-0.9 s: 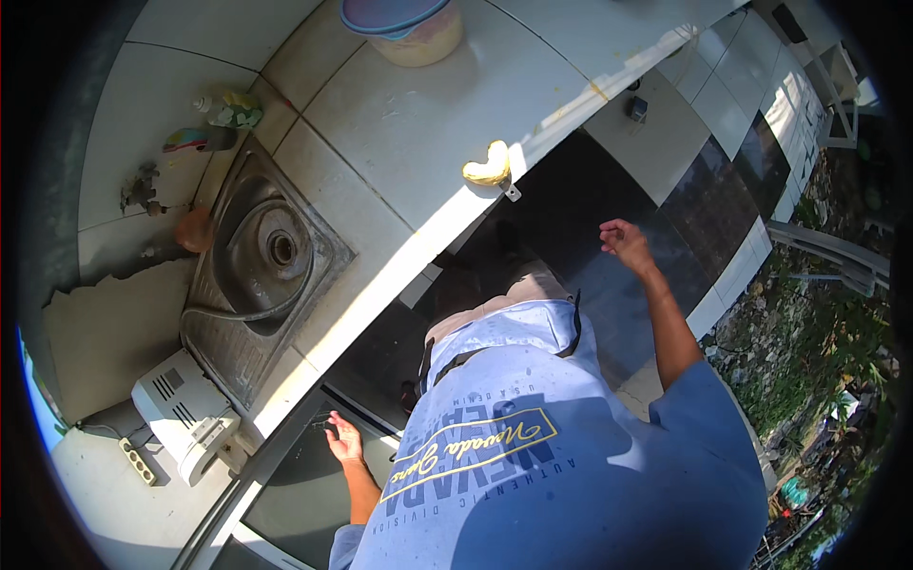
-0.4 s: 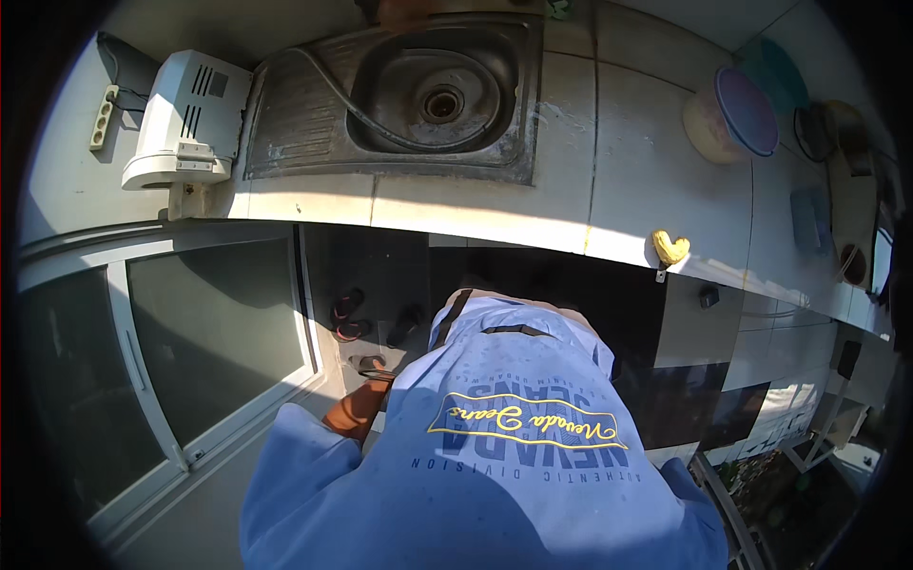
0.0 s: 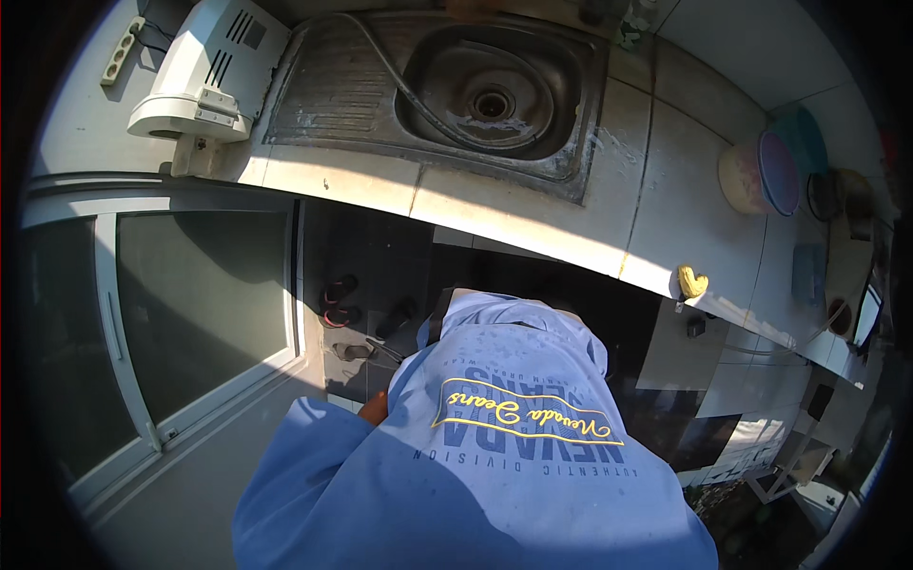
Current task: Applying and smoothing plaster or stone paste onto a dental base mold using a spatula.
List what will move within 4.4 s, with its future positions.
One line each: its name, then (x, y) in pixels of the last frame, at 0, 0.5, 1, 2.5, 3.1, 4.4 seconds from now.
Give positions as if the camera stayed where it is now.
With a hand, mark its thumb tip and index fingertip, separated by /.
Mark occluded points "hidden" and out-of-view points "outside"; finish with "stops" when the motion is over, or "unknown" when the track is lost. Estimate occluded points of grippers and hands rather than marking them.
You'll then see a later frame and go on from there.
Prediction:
small thin metal tool: hidden hidden (302, 265) (690, 460) (803, 356) hidden
left hand: (399, 367)/(407, 377) (429, 343)/(440, 353) (311, 260)/(312, 256) (690, 465)/(689, 466) (802, 365)/(802, 362) (767, 380)/(769, 373)
right hand: (729, 369)/(718, 353) (674, 344)/(664, 333) (622, 358)/(617, 351) (560, 450)/(549, 445) (614, 451)/(605, 451) (675, 437)/(664, 436)

